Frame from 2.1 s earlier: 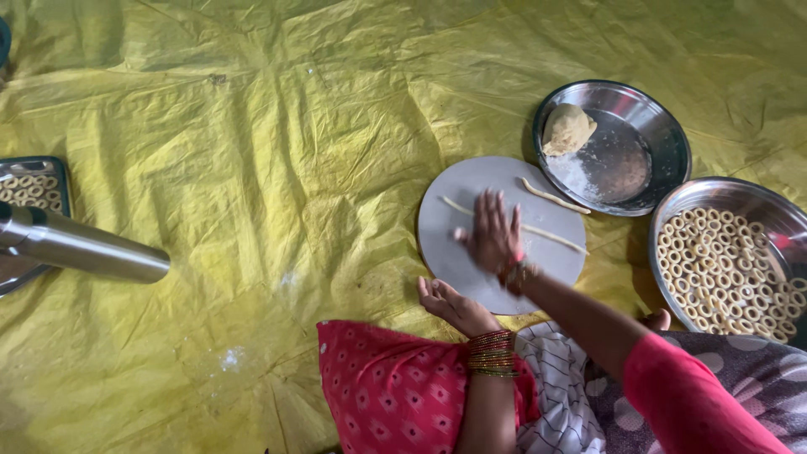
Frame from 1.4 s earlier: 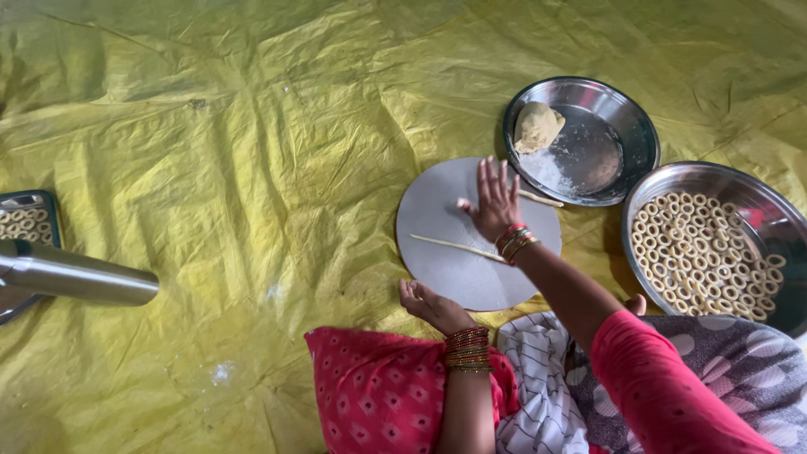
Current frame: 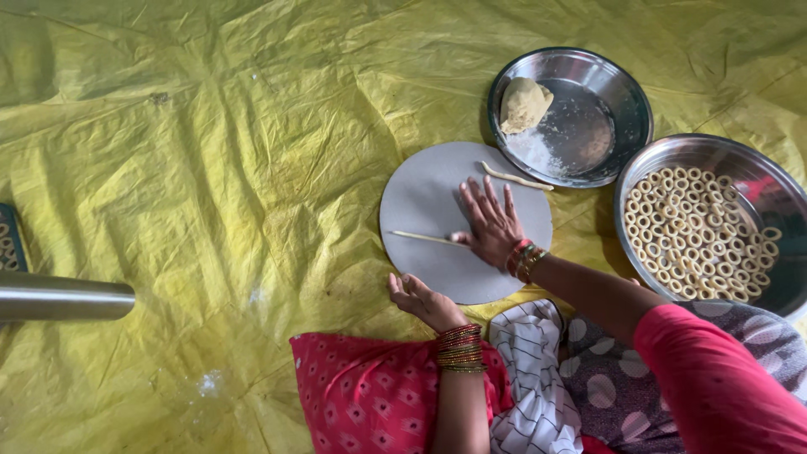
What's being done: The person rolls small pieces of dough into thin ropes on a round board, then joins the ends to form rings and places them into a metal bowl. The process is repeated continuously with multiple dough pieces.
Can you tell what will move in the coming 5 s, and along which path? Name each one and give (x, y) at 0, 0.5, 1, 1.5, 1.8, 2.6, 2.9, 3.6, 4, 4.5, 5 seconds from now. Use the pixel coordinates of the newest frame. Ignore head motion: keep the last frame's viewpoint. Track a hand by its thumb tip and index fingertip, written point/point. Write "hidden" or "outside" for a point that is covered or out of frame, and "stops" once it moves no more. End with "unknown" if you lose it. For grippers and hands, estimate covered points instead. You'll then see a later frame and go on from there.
long thin dough rope: (469, 243) (472, 239) (471, 241) (474, 215) (473, 236) (474, 240) (473, 245) (485, 211) (485, 211) (476, 217) (512, 244)
left hand: (403, 276)/(391, 274) (403, 276)/(392, 274) (404, 272)/(392, 270) (399, 275)/(391, 274) (400, 274)/(389, 271) (399, 274)/(389, 270) (398, 275)/(389, 271) (425, 267)/(406, 263) (439, 215)/(418, 192) (406, 209)/(410, 205) (475, 265)/(466, 248)
right hand: (451, 235)/(465, 185) (450, 219)/(467, 169) (444, 240)/(457, 189) (471, 224)/(490, 178) (470, 277)/(494, 228) (488, 268)/(512, 223) (487, 284)/(514, 238) (586, 182)/(630, 146) (559, 186)/(588, 145) (544, 200)/(551, 173) (503, 247)/(489, 223)

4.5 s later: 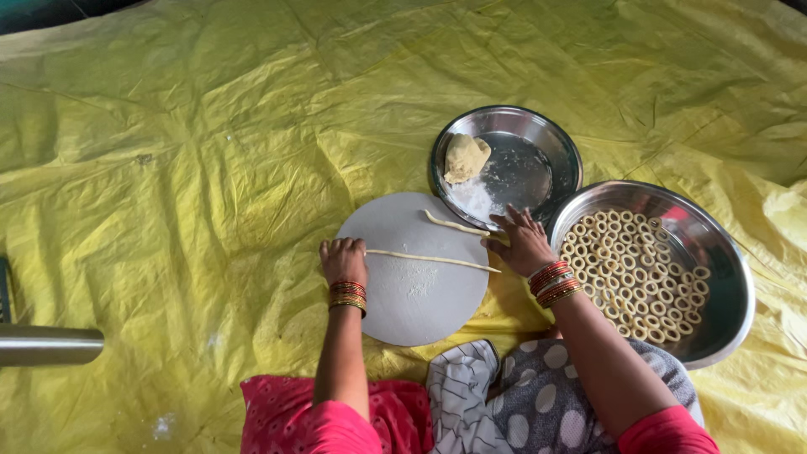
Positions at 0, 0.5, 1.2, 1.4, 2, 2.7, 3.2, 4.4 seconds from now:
long thin dough rope: (426, 259) (450, 287) stops
left hand: (357, 253)/(360, 249) (406, 311)/(400, 294) (392, 300)/(383, 288) (396, 298)/(387, 286) (402, 311)/(407, 284) (404, 309)/(411, 282) (398, 313)/(403, 281) (407, 303)/(395, 286)
right hand: (483, 242)/(492, 215) (436, 291)/(425, 268) (417, 316)/(408, 304) (417, 311)/(409, 300) (420, 309)/(414, 306) (420, 308)/(416, 308) (424, 310)/(416, 308) (422, 293)/(412, 300)

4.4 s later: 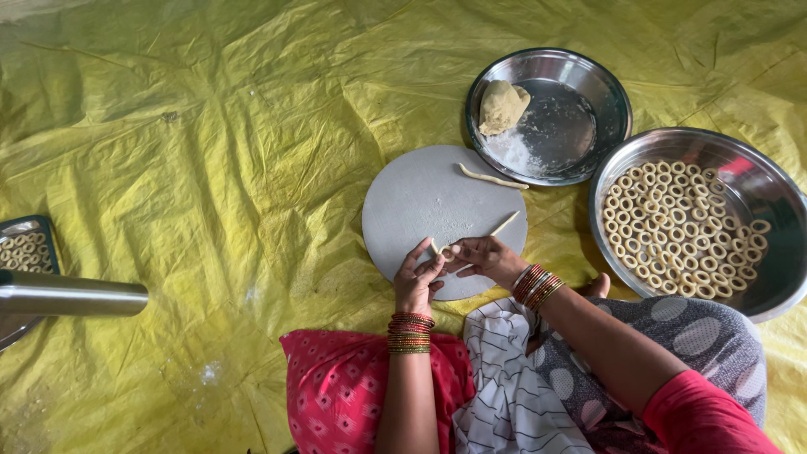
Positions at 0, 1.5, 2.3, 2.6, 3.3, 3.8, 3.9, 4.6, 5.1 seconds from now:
long thin dough rope: (484, 240) (476, 245) (477, 247) (466, 257) (472, 244) (469, 225) (464, 229) (477, 238) (479, 240)
small dough ring: (448, 253) (744, 205) hidden hidden hidden hidden hidden hidden hidden
left hand: (442, 257)/(429, 241) (432, 249)/(426, 240) (434, 250)/(426, 238) (439, 264)/(446, 246) (442, 253)/(439, 247) (452, 258)/(445, 243) (447, 252)/(439, 238) (444, 242)/(441, 224) (440, 252)/(445, 223)
right hand: (458, 248)/(447, 255) (758, 199)/(759, 200) (682, 170)/(678, 158) (494, 238)/(492, 222) (463, 252)/(460, 240) (467, 236)/(459, 223) (462, 239)/(456, 227) (457, 249)/(451, 244) (460, 252)/(455, 250)

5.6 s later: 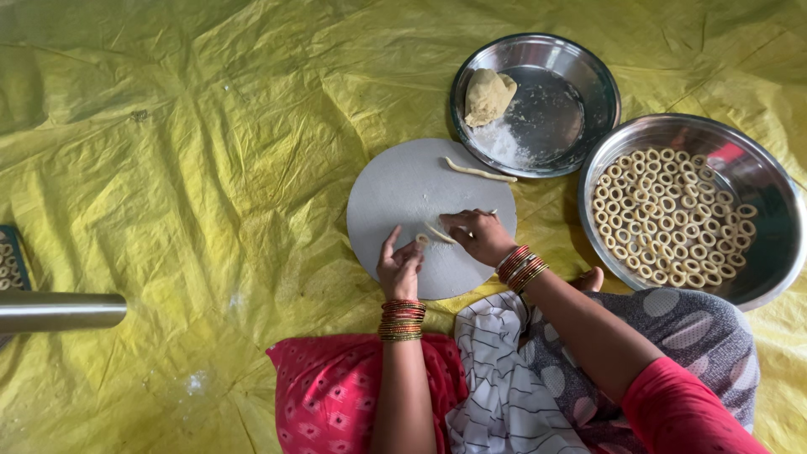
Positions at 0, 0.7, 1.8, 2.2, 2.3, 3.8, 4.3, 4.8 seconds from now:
small dough ring: (421, 240) (425, 244) (435, 241) (434, 244) (434, 243) (727, 179) hidden hidden
left hand: (419, 242)/(399, 227) (427, 245)/(411, 231) (424, 241)/(418, 232) (433, 244)/(415, 229) (433, 242)/(414, 228) (413, 242)/(414, 237) (414, 241)/(415, 234) (428, 246)/(429, 226)
right hand: (451, 231)/(441, 218) (449, 233)/(438, 226) (448, 233)/(438, 233) (445, 233)/(436, 235) (446, 240)/(434, 234) (733, 175)/(727, 178) (724, 184)/(716, 168) (704, 156)/(695, 137)

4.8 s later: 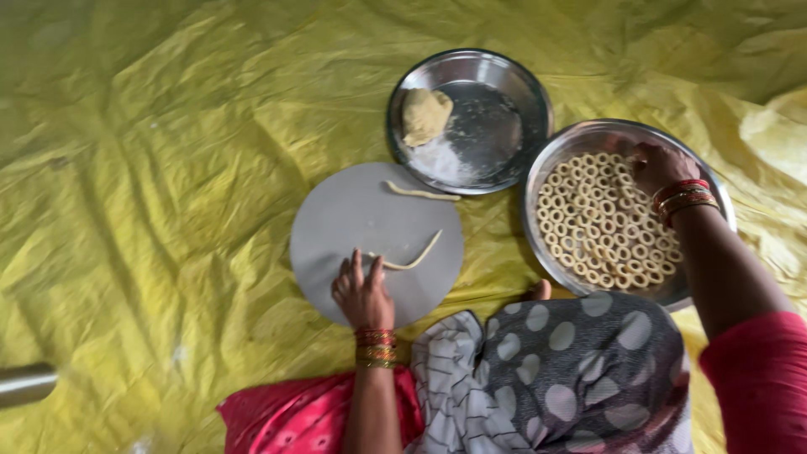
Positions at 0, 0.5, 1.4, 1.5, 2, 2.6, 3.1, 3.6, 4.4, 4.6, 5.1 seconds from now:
long thin dough rope: (411, 265) (414, 266) (408, 265) (407, 264) (397, 266) (388, 263) (391, 263) (401, 254) (395, 252) (396, 252) hidden
left hand: (380, 278)/(379, 257) (381, 278)/(381, 269) (376, 274)/(380, 274) (379, 277)/(381, 276) (367, 266)/(365, 258) (376, 262)/(361, 246) (379, 271)/(374, 247) (377, 271)/(364, 248) (386, 265)/(361, 249) (382, 268)/(360, 246) (376, 261)/(365, 243)
right hand: (635, 164)/(625, 146) (430, 243)/(423, 226) (417, 266)/(410, 260) (418, 266)/(410, 259) (406, 272)/(397, 260) (397, 266)/(385, 262) (397, 262)/(388, 262) (408, 259)/(396, 253) (403, 258)/(393, 241) (400, 258)/(391, 242) (396, 248)/(385, 256)

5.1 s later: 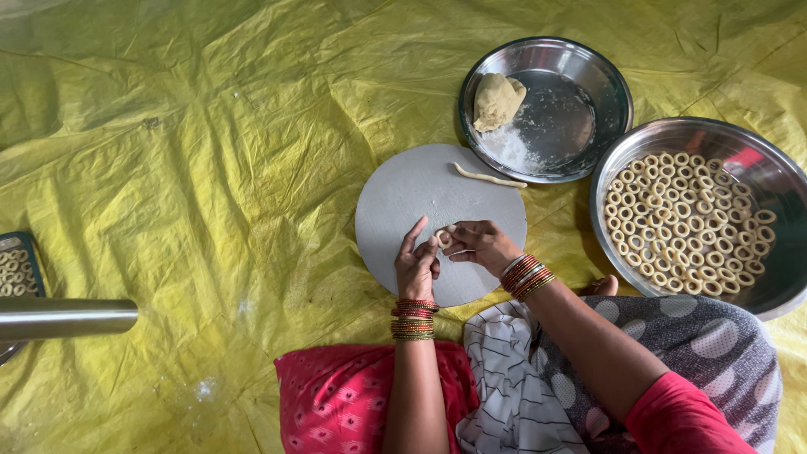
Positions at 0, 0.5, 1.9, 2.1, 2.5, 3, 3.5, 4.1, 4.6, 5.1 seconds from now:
long thin dough rope: hidden hidden (463, 230) (463, 230) (463, 230) (471, 235) (464, 239) (458, 276) stops
left hand: (435, 237)/(423, 220) (436, 237)/(427, 225) (433, 247)/(429, 239) (434, 246)/(430, 238) (432, 247)/(432, 222) (447, 236)/(449, 229) (464, 244)/(461, 240) (439, 284)/(442, 271) (458, 279)/(450, 268) (458, 278)/(456, 264)
right hand: (454, 227)/(441, 234) (453, 230)/(445, 233) (764, 187)/(760, 184) (766, 187)/(761, 185) (773, 184)/(770, 176) (550, 194)/(551, 181) (479, 265)/(464, 221) (482, 285)/(466, 282) (474, 288)/(462, 288) (483, 288)/(469, 278)

